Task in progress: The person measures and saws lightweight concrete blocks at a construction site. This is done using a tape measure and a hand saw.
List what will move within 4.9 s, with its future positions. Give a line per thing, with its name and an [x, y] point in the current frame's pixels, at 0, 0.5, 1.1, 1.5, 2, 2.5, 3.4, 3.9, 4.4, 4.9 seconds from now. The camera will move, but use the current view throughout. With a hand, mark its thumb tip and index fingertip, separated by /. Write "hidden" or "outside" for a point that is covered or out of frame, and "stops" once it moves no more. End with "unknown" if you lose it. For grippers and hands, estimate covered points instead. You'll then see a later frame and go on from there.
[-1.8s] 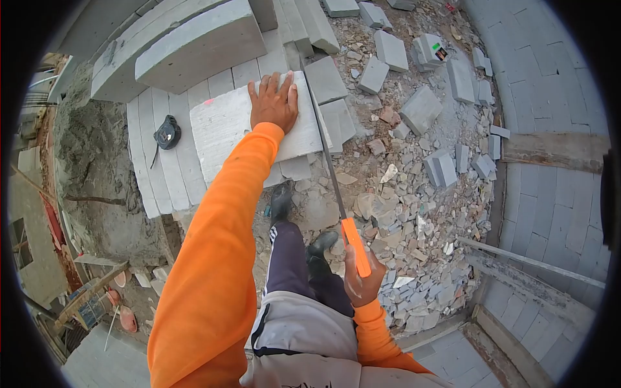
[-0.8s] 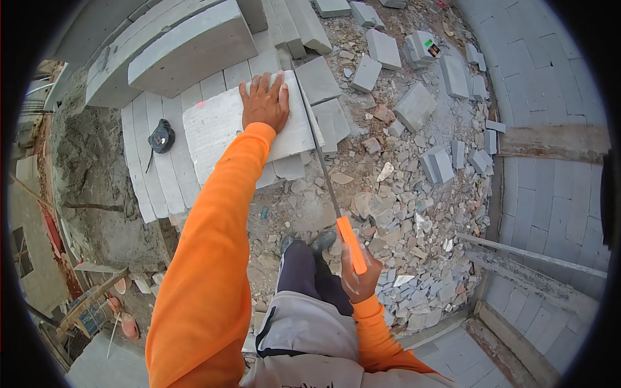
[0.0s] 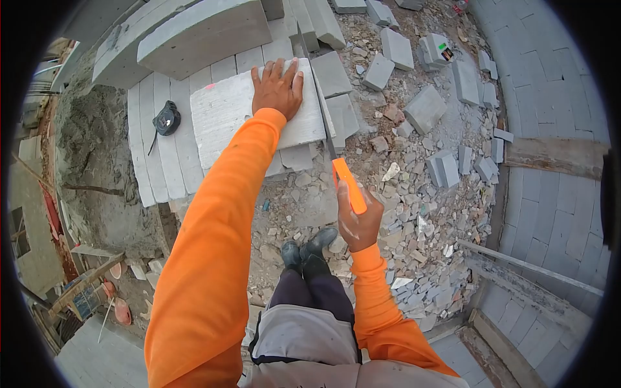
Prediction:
hand saw with orange handle: [329, 144] [326, 138] [328, 138] [328, 143] [328, 142] [346, 178] [336, 157] [404, 239] [388, 222] [377, 138]
left hand: [299, 77]/[294, 60] [300, 77]/[294, 60] [301, 79]/[297, 62] [298, 75]/[293, 57] [302, 81]/[294, 63] [299, 77]/[295, 60] [297, 74]/[293, 60] [208, 167]/[187, 174] [231, 135]/[258, 155] [211, 147]/[243, 147]
right hand: [344, 188]/[345, 193] [341, 179]/[342, 182] [342, 187]/[344, 182] [340, 186]/[343, 194] [340, 190]/[342, 186] [365, 242]/[366, 237] [359, 202]/[357, 209] [401, 268]/[403, 262] [377, 254]/[379, 249] [378, 177]/[383, 172]

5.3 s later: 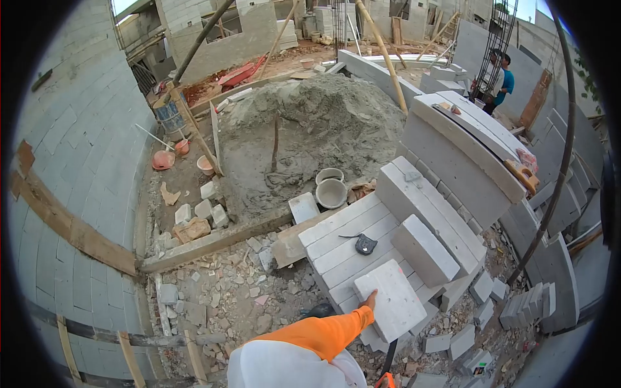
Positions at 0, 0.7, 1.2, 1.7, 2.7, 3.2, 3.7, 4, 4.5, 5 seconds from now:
hand saw with orange handle: [389, 361] [395, 376] outside outside [463, 259] [450, 253] stops
white concrete block with pink mark: [391, 299] [401, 292] [406, 277] [415, 263] stops
left hand: [376, 289]/[376, 300] [400, 293]/[388, 292] [411, 273]/[390, 280] [420, 257]/[409, 262] [387, 234]/[386, 244] [388, 239]/[386, 246] [343, 277]/[333, 278] [362, 315]/[351, 313] [404, 341]/[401, 333] [408, 374]/[405, 368]
right hand: [387, 380]/[384, 380] outside outside outside [430, 243]/[451, 249] [354, 355]/[362, 357] outside outside outside outside

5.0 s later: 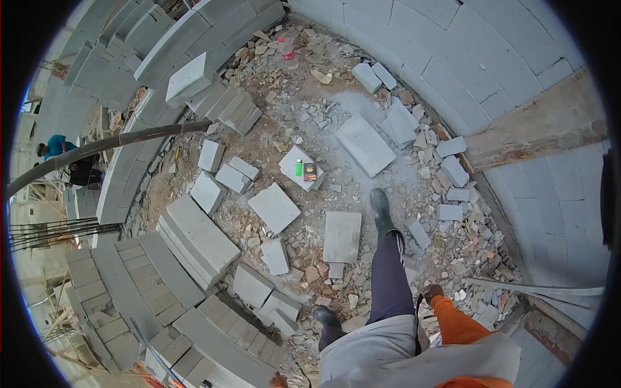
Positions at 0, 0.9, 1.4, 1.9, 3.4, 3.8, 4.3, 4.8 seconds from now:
light grey concrete block: [365, 145] hidden hidden [347, 144] [268, 368] outside outside outside

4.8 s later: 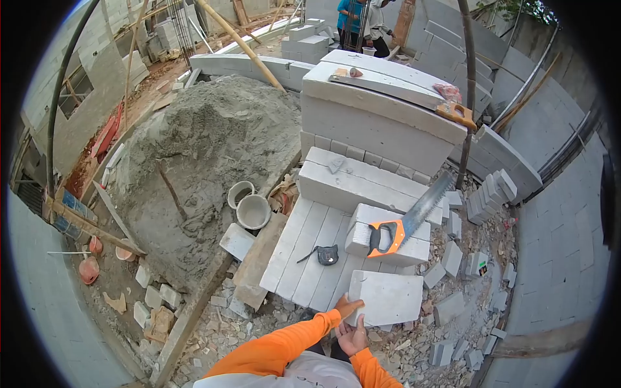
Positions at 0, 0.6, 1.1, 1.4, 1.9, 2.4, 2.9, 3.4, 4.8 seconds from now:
light grey concrete block: [386, 298] [380, 296] [371, 299] stops
black tape measure with green tape: [327, 255] [327, 255] [327, 255] [327, 255] [327, 255] [331, 255] [312, 285] [309, 305] [324, 314]
left hand: [363, 302]/[352, 295] [355, 292]/[338, 292] [341, 290]/[328, 291] [343, 291]/[329, 290] [323, 281]/[317, 275] [329, 270]/[331, 243] [310, 275]/[317, 280] [311, 299]/[312, 296] [328, 323]/[331, 303]
right hand: [364, 315]/[347, 315] [417, 299]/[427, 301] [405, 302]/[413, 308] [402, 311]/[410, 316] [392, 319]/[407, 317] [410, 367]/[406, 374] [390, 335]/[386, 332] [317, 300]/[309, 301] [335, 309]/[332, 305]

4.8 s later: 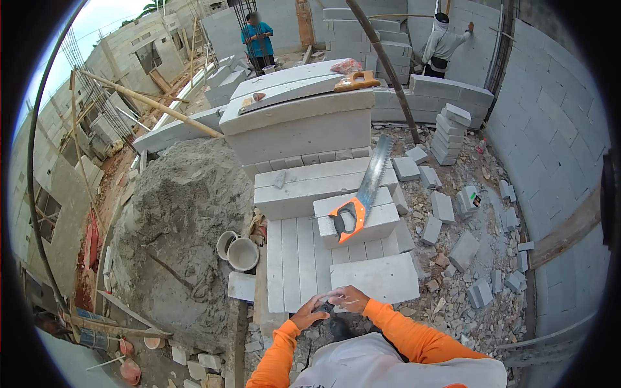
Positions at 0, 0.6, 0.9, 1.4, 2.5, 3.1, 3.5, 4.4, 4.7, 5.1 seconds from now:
black tape measure with green tape: [323, 308] [325, 304] [323, 300] [325, 271] stops
left hand: [329, 315]/[326, 296] [330, 311]/[330, 304] [327, 304]/[325, 302] [327, 275]/[326, 272] [326, 269]/[324, 266] [320, 270]/[320, 268] [320, 270]/[322, 267] stops
right hand: [330, 300]/[328, 298] [368, 294]/[368, 294] [392, 282]/[391, 284] [399, 258]/[400, 259] [403, 259]/[402, 252] [406, 256]/[407, 250] [408, 255]/[409, 249] [408, 253]/[408, 248] [406, 257]/[405, 250] [406, 256]/[408, 253]

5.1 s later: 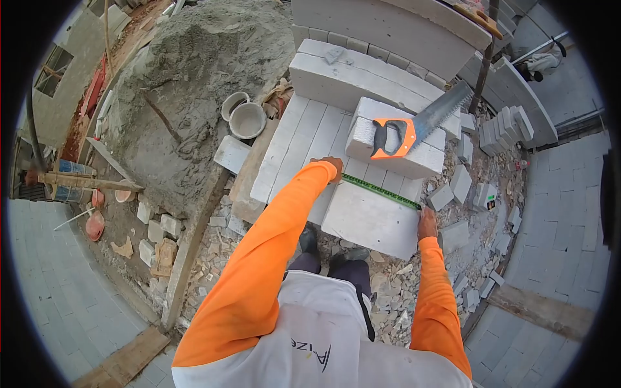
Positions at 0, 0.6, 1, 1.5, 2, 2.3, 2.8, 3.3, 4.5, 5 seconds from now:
black tape measure with green tape: [338, 175] [337, 173] [337, 174] [336, 174] [336, 175] [335, 175] [334, 176] [334, 179] [330, 189] [328, 192]
left hand: [334, 176]/[336, 169] [336, 173]/[336, 168] [336, 172]/[336, 169] [338, 174]/[336, 169] [336, 174]/[335, 169] [335, 175]/[335, 169] [336, 176]/[335, 172] [336, 178]/[334, 173] [330, 189]/[332, 186] [329, 193]/[329, 190]
right hand: [420, 212]/[423, 210] [419, 211]/[422, 211] [419, 212]/[421, 209] [418, 214]/[421, 211] [419, 216]/[421, 208] [420, 218]/[420, 209] [419, 219]/[420, 209] [417, 220]/[419, 211] [414, 228]/[416, 219] [414, 233]/[415, 223]

